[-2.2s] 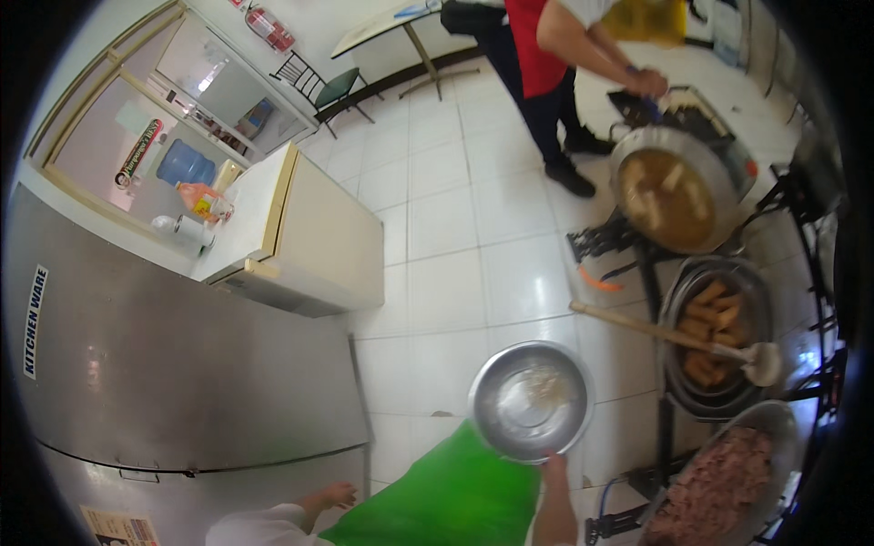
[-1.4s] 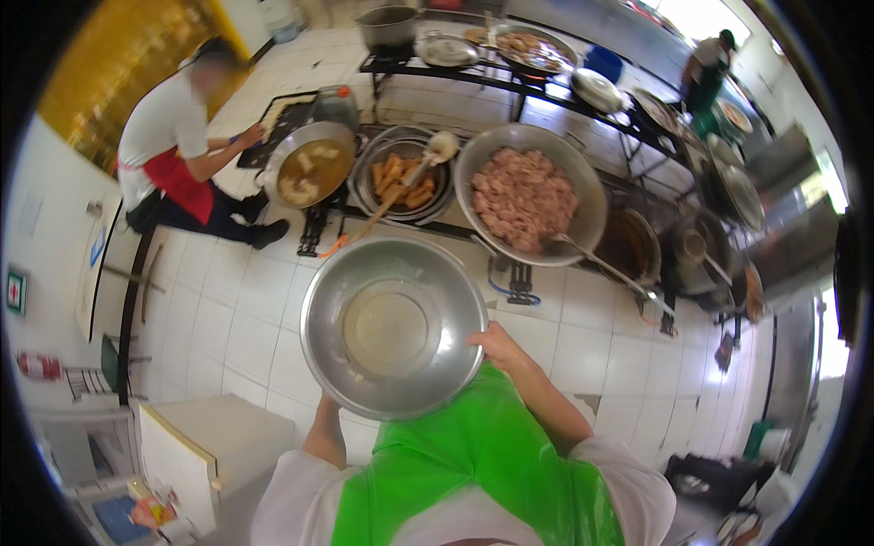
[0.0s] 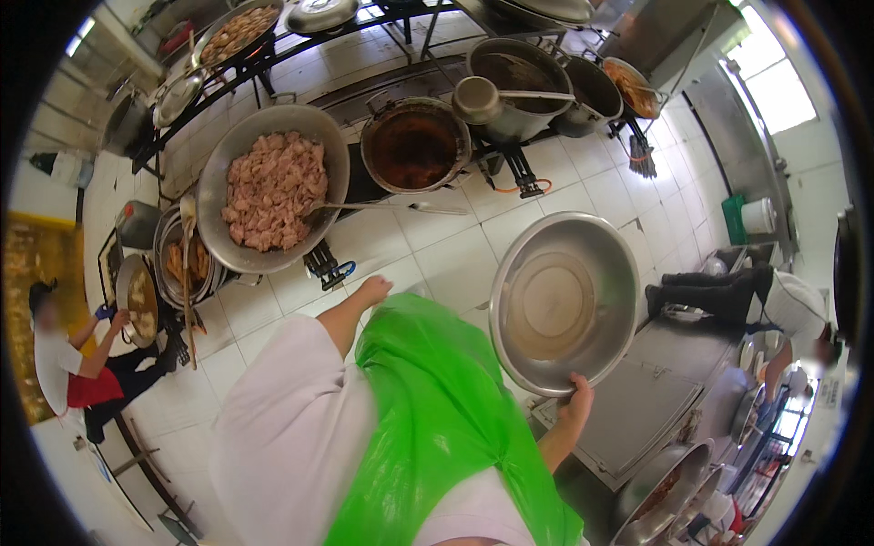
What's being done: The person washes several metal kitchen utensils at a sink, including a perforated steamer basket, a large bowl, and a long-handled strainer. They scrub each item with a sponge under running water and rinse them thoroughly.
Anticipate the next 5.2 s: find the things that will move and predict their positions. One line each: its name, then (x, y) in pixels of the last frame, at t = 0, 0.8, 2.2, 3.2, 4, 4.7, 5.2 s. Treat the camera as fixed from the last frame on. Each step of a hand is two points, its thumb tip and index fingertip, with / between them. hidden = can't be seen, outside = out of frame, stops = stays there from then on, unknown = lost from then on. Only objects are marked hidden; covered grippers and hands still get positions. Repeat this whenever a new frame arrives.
large stainless steel bowl: (564, 303) (671, 254) (752, 183) (753, 127) (729, 67) (712, 54) (704, 64)
left hand: (392, 288)/(388, 291) (496, 274)/(488, 280) (661, 190)/(655, 195) (694, 135)/(691, 133) (698, 65)/(698, 67) (678, 59)/(677, 62) (681, 31)/(680, 32)
right hand: (573, 375)/(574, 375) (665, 315)/(663, 314) (748, 221)/(747, 222) (754, 148)/(752, 149) (734, 82)/(732, 83) (709, 62)/(708, 62) (706, 75)/(707, 81)

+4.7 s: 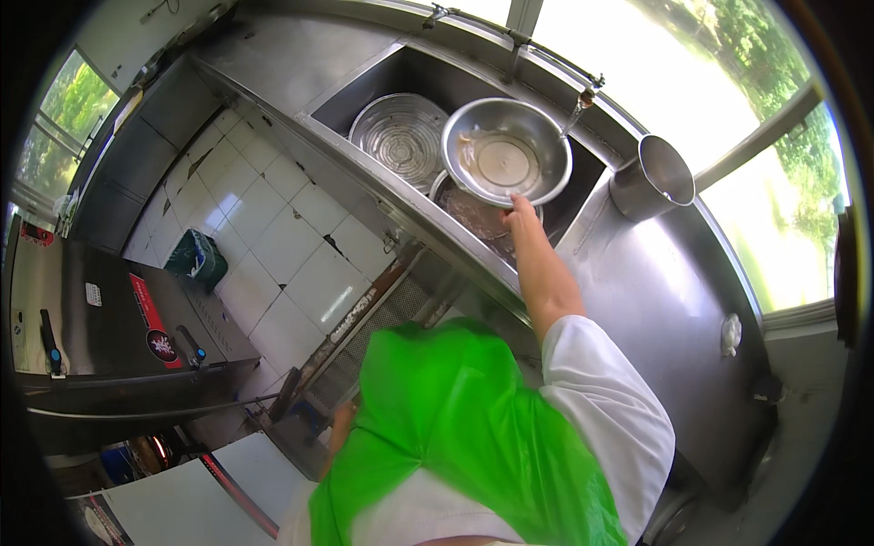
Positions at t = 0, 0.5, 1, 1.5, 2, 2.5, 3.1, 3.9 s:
large stainless steel bowl: (507, 152) (492, 210) (470, 184) stops
perforated metal steamer basket: (400, 139) (400, 139) (400, 139) (400, 157) (428, 106) (476, 96) (501, 137) (493, 147)
left hand: (343, 393)/(348, 396) (312, 255)/(316, 257) (470, 155)/(472, 162) (402, 117)/(395, 105) (421, 107)/(427, 104) (493, 114)/(493, 112) (498, 109)/(506, 108) (487, 122)/(485, 113)
right hand: (506, 192)/(505, 195) (514, 233)/(528, 243) (553, 153)/(545, 155) (556, 170)/(546, 174) (561, 156)/(548, 159) (574, 139)/(560, 136) (558, 153)/(555, 142) (550, 167)/(549, 157)

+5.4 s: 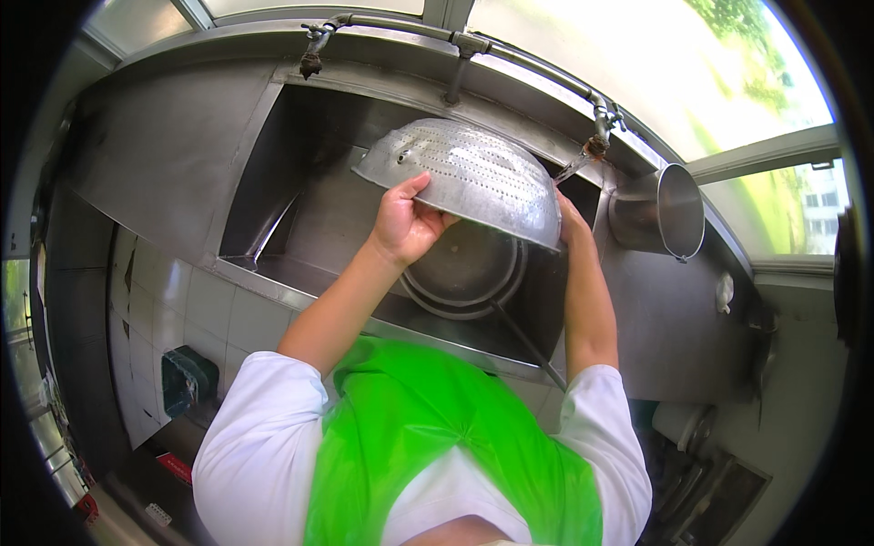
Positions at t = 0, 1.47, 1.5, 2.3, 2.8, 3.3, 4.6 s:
perforated metal steamer basket: (462, 180) (473, 193) (473, 196) (486, 227) (479, 238) (478, 220) (505, 233)
small steel bucket: (660, 212) (660, 212) (660, 212) (660, 212) (645, 226) (645, 254) (643, 256)
left hand: (428, 172)/(452, 163) (433, 159)/(451, 158) (431, 160)/(449, 159) (479, 185)/(491, 191) (461, 240)/(473, 239) (476, 228)/(478, 209) (496, 232)/(498, 206)
right hand: (553, 181)/(533, 194) (626, 186)/(621, 180) (642, 191)/(638, 185) (640, 208)/(639, 198) (621, 235)/(619, 230) (619, 245)/(622, 243) (608, 267)/(606, 250)

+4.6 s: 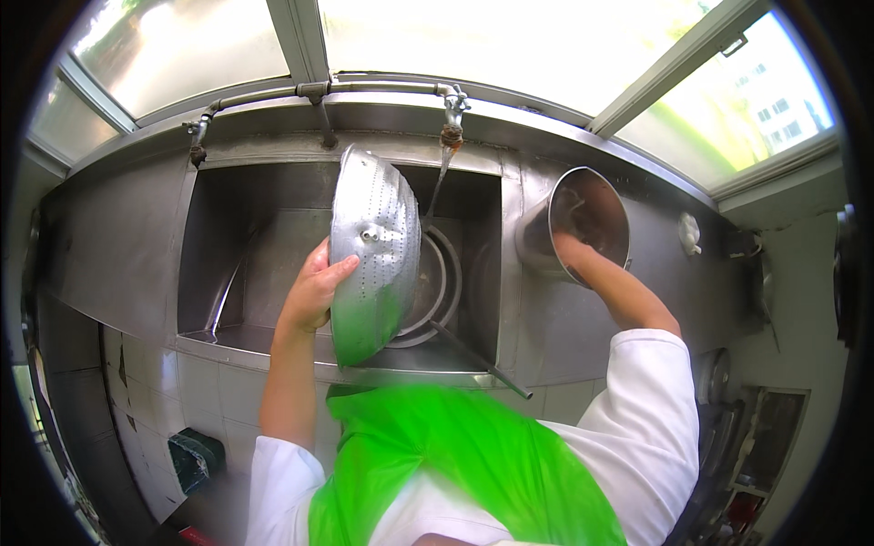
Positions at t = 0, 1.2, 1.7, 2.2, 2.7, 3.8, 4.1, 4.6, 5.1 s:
perforated metal steamer basket: (373, 254) (335, 287) (297, 247) (323, 242) (307, 270) (328, 375) (344, 380) (364, 369) (363, 351)
yellow and green sponge: hidden (335, 182) (355, 215) (374, 246) (392, 274) hidden hidden (322, 309) (389, 329)
left hand: (358, 256)/(363, 231) (311, 253)/(296, 269) (198, 284)/(218, 280) (292, 245)/(303, 245) (333, 307)/(321, 304) (370, 385)/(333, 361) (374, 390)/(334, 367) (370, 420)/(326, 390) (338, 362)/(302, 344)
right hand: (544, 250)/(539, 234) (342, 191)/(341, 178) (391, 201)/(374, 203) (324, 268)/(315, 244) (393, 236)/(381, 228) (357, 301)/(365, 282) (404, 329)/(405, 303) (344, 353)/(328, 327) (416, 373)/(423, 368)

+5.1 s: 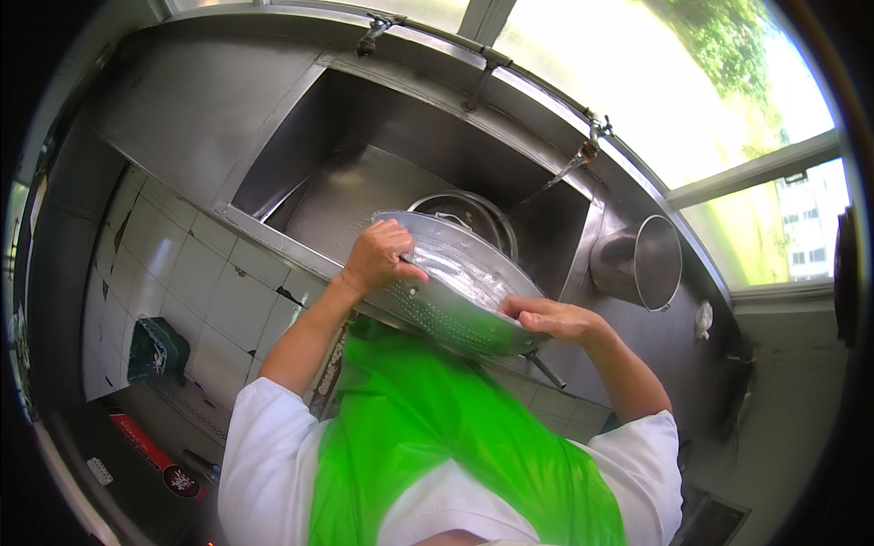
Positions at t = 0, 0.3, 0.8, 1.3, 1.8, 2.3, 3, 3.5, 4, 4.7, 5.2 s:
perforated metal steamer basket: (457, 284) (442, 267) (441, 257) (446, 249) (438, 265) (468, 238) (470, 244) (480, 231) (480, 222) stops
yellow and green sponge: (476, 279) (519, 306) (439, 297) (475, 268) (507, 242) (535, 219) (535, 203) (535, 192) (527, 187) (555, 187) (556, 194)
left hand: (431, 284)/(395, 256) (399, 244)/(372, 220) (423, 297)/(397, 268) (387, 289)/(377, 270) (420, 257)/(384, 247) (456, 190)/(420, 205) (481, 208)/(452, 215) (465, 179)/(433, 192) (433, 175)/(393, 192) (399, 145)/(392, 173) (421, 146)/(418, 174)
right hand: (507, 318)/(495, 325) (489, 320)/(499, 305) (433, 314)/(454, 301) (454, 322)/(470, 310) (526, 257)/(514, 270) (538, 216)/(537, 207) (539, 167)/(540, 161) (551, 182)/(545, 187) (551, 172)/(540, 166) (578, 165)/(578, 171) (553, 201)/(569, 177)

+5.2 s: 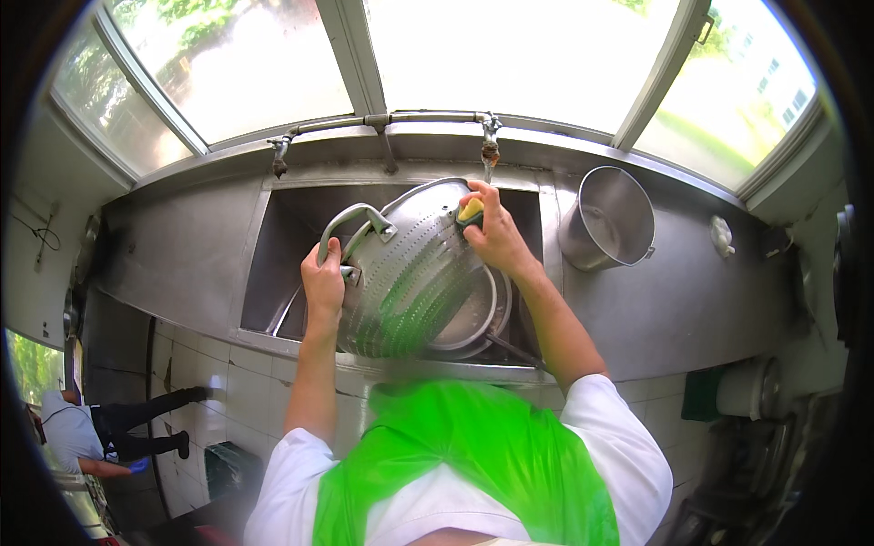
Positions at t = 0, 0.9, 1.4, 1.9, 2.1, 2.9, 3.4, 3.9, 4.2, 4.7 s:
perforated metal steamer basket: (414, 270) (414, 279) (417, 272) (405, 267) (395, 258) (400, 250) (345, 245) (348, 216) (352, 241) (354, 253)
yellow and green sponge: (470, 212) (426, 211) (471, 172) (491, 236) (483, 252) (347, 273) (388, 267) (421, 262) (347, 266) (377, 203)
left hand: (333, 234)/(343, 256) (371, 228)/(374, 249) (373, 228)/(377, 245) (347, 234)/(357, 248) (321, 236)/(335, 253) (316, 248)/(331, 261) (232, 270)/(253, 271) (286, 241)/(301, 222) (308, 252)/(321, 236) (282, 276)/(307, 252)
right hand: (471, 219)/(471, 190) (442, 194)/(442, 197) (465, 175)/(472, 161) (487, 214)/(490, 210) (489, 230)/(495, 220) (353, 290)/(346, 267) (456, 184)/(452, 177) (411, 288)/(427, 258) (371, 260)/(362, 238) (398, 211)/(386, 197)

